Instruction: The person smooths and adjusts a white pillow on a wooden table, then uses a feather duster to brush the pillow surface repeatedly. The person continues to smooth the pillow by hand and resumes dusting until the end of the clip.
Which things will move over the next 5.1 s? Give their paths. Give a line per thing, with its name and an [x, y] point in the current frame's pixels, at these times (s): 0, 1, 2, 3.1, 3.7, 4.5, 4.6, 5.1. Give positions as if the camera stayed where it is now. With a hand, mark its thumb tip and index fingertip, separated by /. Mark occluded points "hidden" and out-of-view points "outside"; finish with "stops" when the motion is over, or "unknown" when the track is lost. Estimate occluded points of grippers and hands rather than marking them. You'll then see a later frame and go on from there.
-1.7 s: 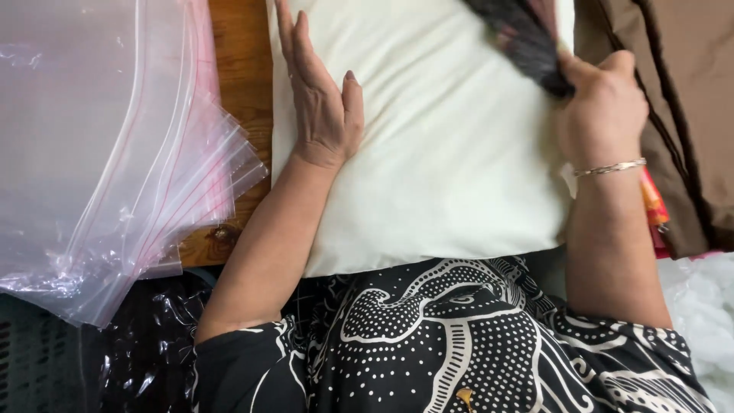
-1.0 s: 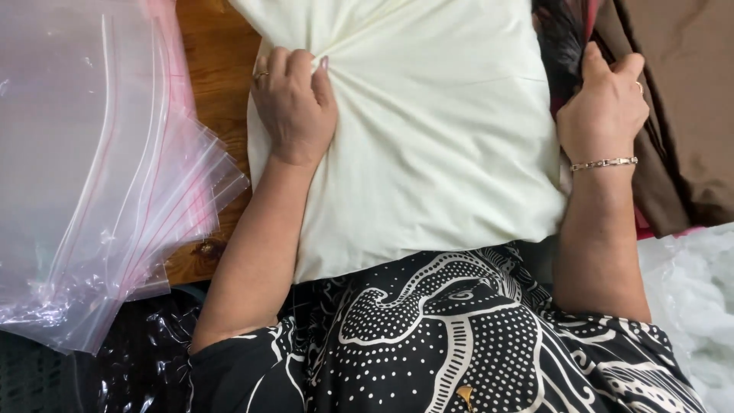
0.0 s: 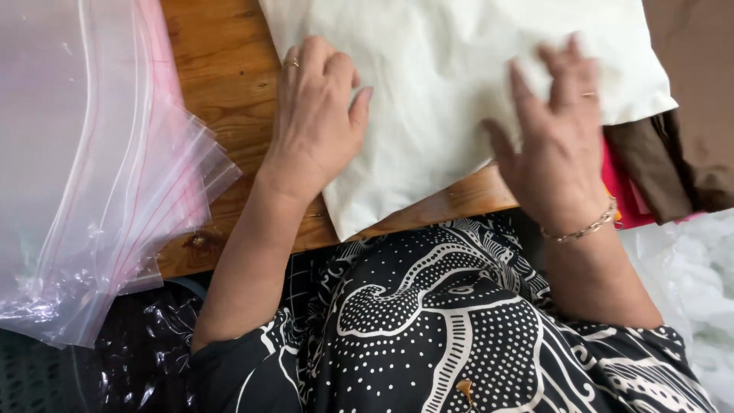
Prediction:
white pillow: [447, 86] [453, 74] [435, 73] [433, 82] [376, 97] [385, 93] [380, 87] [387, 90]
feather duster with orange handle: [578, 177] [578, 177] [578, 177] hidden [533, 75] [672, 38] [570, 50] [558, 34]
left hand: [370, 93]/[352, 89] [403, 181]/[402, 154] [402, 175]/[399, 128] [408, 153]/[380, 79] [352, 103]/[314, 49] [321, 54]/[280, 11] [315, 58]/[266, 17] [329, 78]/[290, 24]
right hand: [484, 119]/[510, 66] [419, 163]/[405, 136] [449, 136]/[451, 116] [524, 84]/[537, 41] [524, 112]/[541, 86] [691, 20]/outside [586, 60]/[593, 10] [584, 40]/[573, 12]

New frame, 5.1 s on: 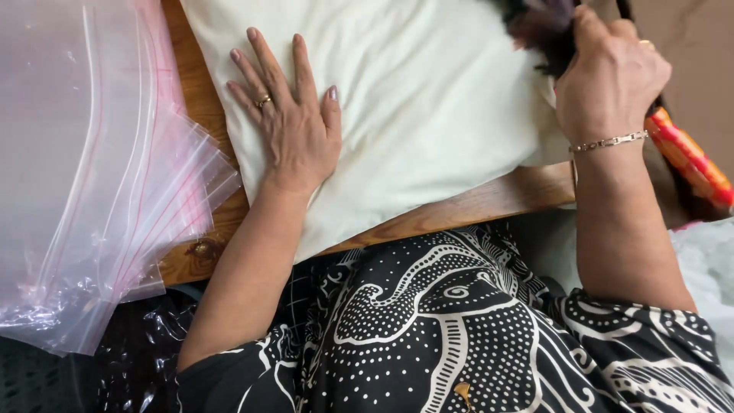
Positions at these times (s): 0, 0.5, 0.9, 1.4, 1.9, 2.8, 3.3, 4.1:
white pillow: [390, 101] [380, 108] [376, 100] [391, 93] [410, 124] [402, 129] [409, 118] [389, 107]
feather duster with orange handle: [560, 48] [438, 65] [486, 56] [574, 40] [449, 52] [487, 72] [478, 70] [513, 54]
left hand: [333, 89]/[295, 37] [331, 97]/[283, 58] [340, 93]/[290, 48] [341, 92]/[291, 44] [374, 116]/[340, 60] [345, 18]/[324, 3] [387, 30]/[344, 19] [315, 10]/outside
right hand: [585, 53]/[574, 25] [469, 80]/[455, 39] [514, 95]/[501, 52] [598, 56]/[590, 18] [477, 49]/[458, 30] [522, 76]/[509, 37] [504, 84]/[495, 48] [537, 60]/[535, 38]

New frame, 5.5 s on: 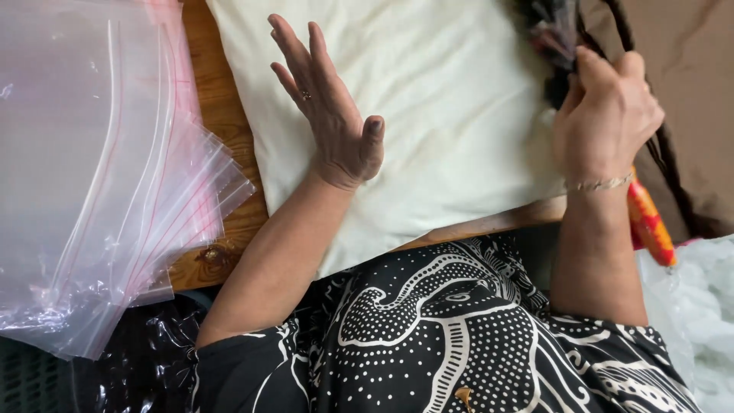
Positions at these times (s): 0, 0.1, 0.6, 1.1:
feather duster with orange handle: [560, 69] [489, 98] [571, 51] [559, 44]
left hand: [378, 119]/[310, 25] [376, 123]/[303, 28] [427, 120]/[387, 57] [344, 80]/[347, 87]
right hand: [576, 82]/[573, 56] [514, 123]/[503, 84] [596, 64]/[590, 54] [560, 49]/[577, 60]

